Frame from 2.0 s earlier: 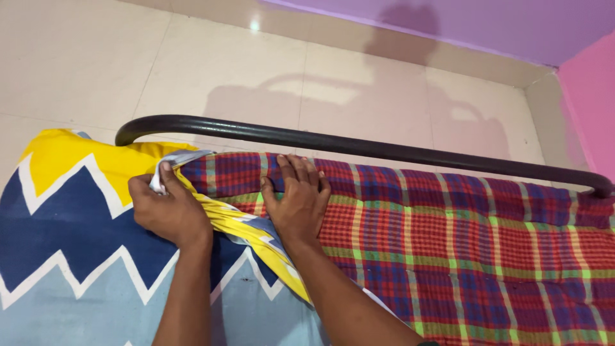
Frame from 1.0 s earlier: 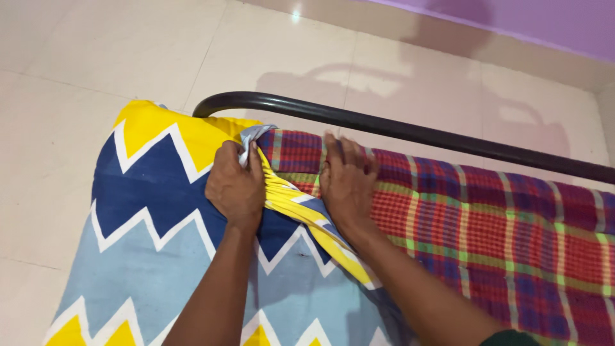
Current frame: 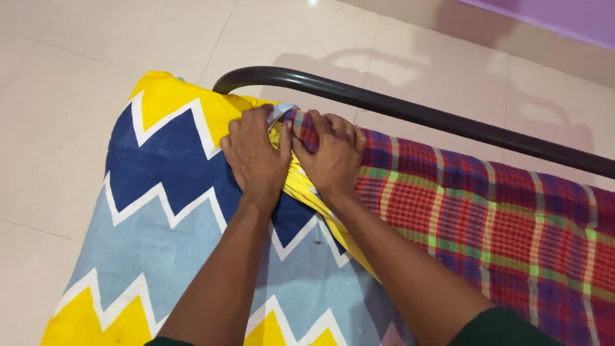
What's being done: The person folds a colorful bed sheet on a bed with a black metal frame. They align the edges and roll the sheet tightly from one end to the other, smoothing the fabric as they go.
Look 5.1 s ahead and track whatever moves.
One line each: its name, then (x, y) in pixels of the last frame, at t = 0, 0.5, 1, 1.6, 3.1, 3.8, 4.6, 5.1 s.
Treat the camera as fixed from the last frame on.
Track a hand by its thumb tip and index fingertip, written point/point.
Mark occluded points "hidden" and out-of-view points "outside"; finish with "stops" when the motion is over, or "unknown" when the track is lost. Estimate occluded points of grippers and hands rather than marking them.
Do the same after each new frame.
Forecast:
yellow and blue zigzag bed sheet: (192, 221) (197, 222) (199, 217) (197, 218) (194, 199) (190, 185) (199, 191) (186, 179)
red plaid mattress: (461, 235) (461, 235) (461, 235) (461, 235) (461, 217) (426, 219) (414, 198) (394, 189)
left hand: (288, 124)/(272, 108) (277, 117)/(266, 126) (252, 118)/(241, 118) (275, 118)/(263, 110) (246, 138)/(252, 104) (257, 124)/(249, 101) (259, 120)/(251, 104) (254, 113)/(239, 114)
right hand: (293, 139)/(312, 112) (294, 137)/(311, 111) (297, 131)/(313, 113) (296, 132)/(313, 114) (298, 126)/(314, 113) (297, 126)/(314, 115) (268, 130)/(287, 100) (259, 133)/(271, 100)

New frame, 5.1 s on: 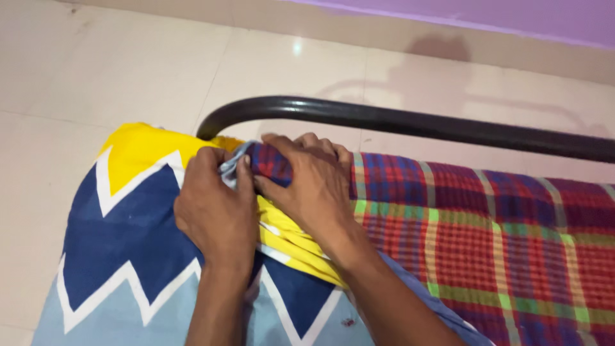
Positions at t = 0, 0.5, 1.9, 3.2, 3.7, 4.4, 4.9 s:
yellow and blue zigzag bed sheet: (159, 255) (153, 270) (150, 288) (136, 296) (140, 292) (214, 293) (217, 296)
red plaid mattress: (461, 245) (460, 243) (428, 239) (432, 242) (432, 240) (425, 235) (423, 240)
left hand: (245, 157)/(226, 160) (171, 158)/(160, 167) (215, 153)/(189, 152) (150, 165)/(140, 158) (190, 152)/(167, 133) (138, 158)/(127, 164) (162, 168)/(143, 138)
right hand: (254, 180)/(265, 138) (257, 169)/(271, 141) (232, 181)/(247, 143) (226, 178)/(235, 144) (228, 178)/(233, 142) stops

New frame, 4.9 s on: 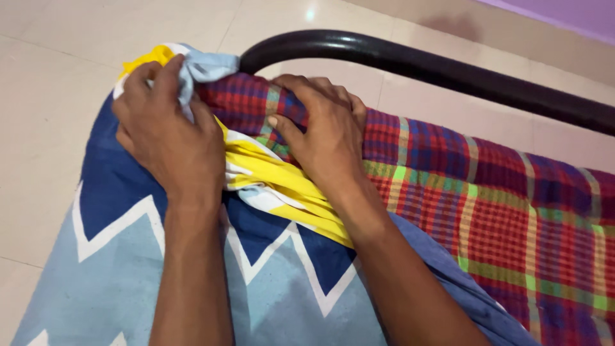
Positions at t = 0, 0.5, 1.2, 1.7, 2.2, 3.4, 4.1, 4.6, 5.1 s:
yellow and blue zigzag bed sheet: (245, 245) (236, 248) (229, 251) (225, 246) (224, 253) (228, 249) (226, 242) (223, 245) (220, 243)
red plaid mattress: (471, 211) (461, 200) (449, 202) (454, 199) (447, 199) (447, 199) (450, 194) (440, 194) (444, 196)
left hand: (197, 102)/(182, 62) (179, 100)/(166, 74) (173, 98)/(139, 76) (166, 102)/(131, 84) (119, 98)/(101, 80) (143, 101)/(121, 74) (111, 79)/(80, 93) (127, 120)/(112, 72) (134, 113)/(124, 78)
right hand: (271, 121)/(278, 82) (229, 121)/(263, 79) (234, 112)/(271, 83) (226, 118)/(262, 75) (232, 106)/(264, 80) (231, 110)/(262, 82) (217, 105)/(249, 86) (223, 104)/(250, 89) (205, 118)/(235, 77)

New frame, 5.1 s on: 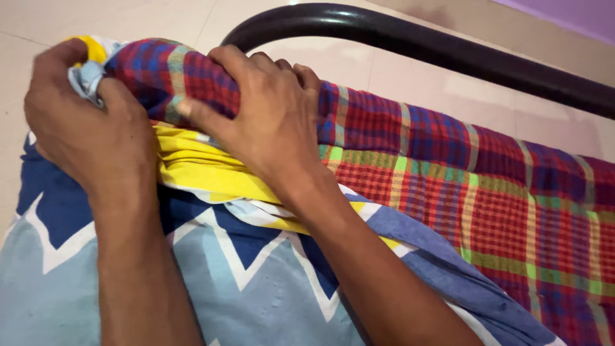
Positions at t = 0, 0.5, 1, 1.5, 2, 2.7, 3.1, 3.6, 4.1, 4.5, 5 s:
yellow and blue zigzag bed sheet: (207, 245) (204, 245) (202, 246) (206, 247) (204, 249) (200, 243) (199, 248) (199, 254) (192, 243) (180, 254) (182, 250)
red plaid mattress: (447, 187) (445, 188) (441, 184) (444, 172) (463, 172) (463, 175) (457, 179) (459, 171) (446, 170) (441, 160) (443, 159)
left hand: (100, 102)/(85, 61) (19, 96)/(15, 85) (70, 92)/(33, 61) (128, 91)/(85, 57) (96, 108)/(93, 84) (101, 109)/(95, 122) (112, 115)/(98, 128) (108, 100)/(52, 74) (101, 98)/(53, 72) (78, 73)/(62, 109) (64, 66)/(70, 103)
right hand: (184, 108)/(218, 60) (193, 87)/(229, 82) (201, 89)/(231, 68) (201, 100)/(185, 44) (146, 105)/(152, 26) (150, 97)/(169, 52) (149, 95)/(170, 61) (142, 87)/(166, 53) (157, 108)/(123, 41) (129, 106)/(144, 60) (130, 97)/(138, 59)

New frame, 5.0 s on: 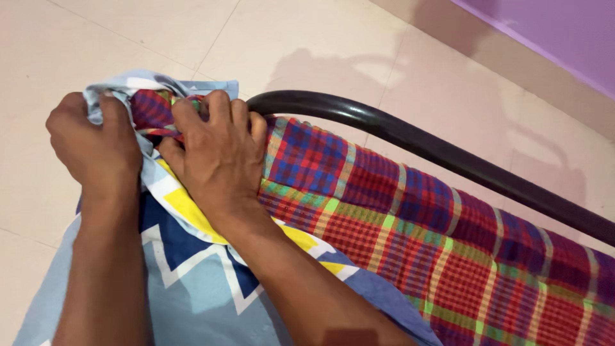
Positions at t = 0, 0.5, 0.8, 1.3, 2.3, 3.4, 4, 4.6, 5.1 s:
yellow and blue zigzag bed sheet: (187, 264) (187, 262) (176, 257) (185, 262) (193, 328) (193, 315) (181, 310) (179, 302) (190, 307)
red plaid mattress: (423, 240) (418, 235) (418, 232) (411, 236) (389, 213) (373, 193) (363, 208) (351, 202) (352, 178)
left hand: (106, 93)/(106, 122) (88, 93)/(101, 103) (115, 91)/(113, 83) (85, 125)/(81, 123) (119, 163)/(87, 137) (113, 166)/(81, 141) (114, 160)/(81, 136) (118, 161)/(83, 138) (110, 130)/(118, 159)
right hand: (165, 139)/(177, 109) (160, 144)/(177, 116) (160, 137)/(173, 117) (165, 139)/(179, 123) (181, 138)/(149, 94) (161, 144)/(157, 85) (152, 138)/(158, 87) (153, 141)/(154, 89) (139, 148)/(153, 92)

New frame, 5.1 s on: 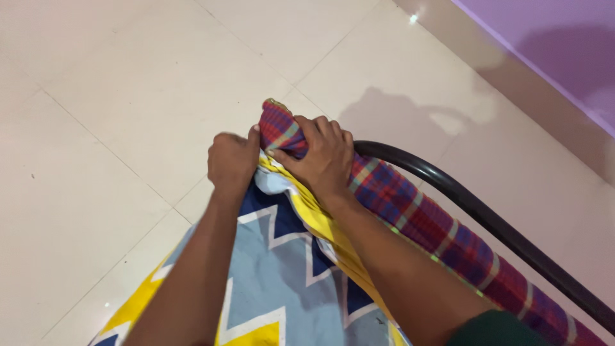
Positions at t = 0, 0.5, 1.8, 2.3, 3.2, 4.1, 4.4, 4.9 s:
yellow and blue zigzag bed sheet: (264, 274) (257, 270) (247, 284) (249, 295) (183, 343) stops
red plaid mattress: (418, 221) (413, 222) (395, 215) (384, 220) (367, 213) (366, 211) (367, 220) (365, 222)
left hand: (254, 134)/(246, 153) (201, 165)/(207, 169) (185, 216)/(173, 211) (215, 208)/(203, 200) stops
right hand: (275, 154)/(297, 121) (291, 149)/(300, 132) (288, 142)/(306, 135) (285, 138)/(303, 127) (238, 209)/(240, 175) (244, 203)/(242, 177) (242, 205)/(240, 180) (237, 199)/(241, 181)

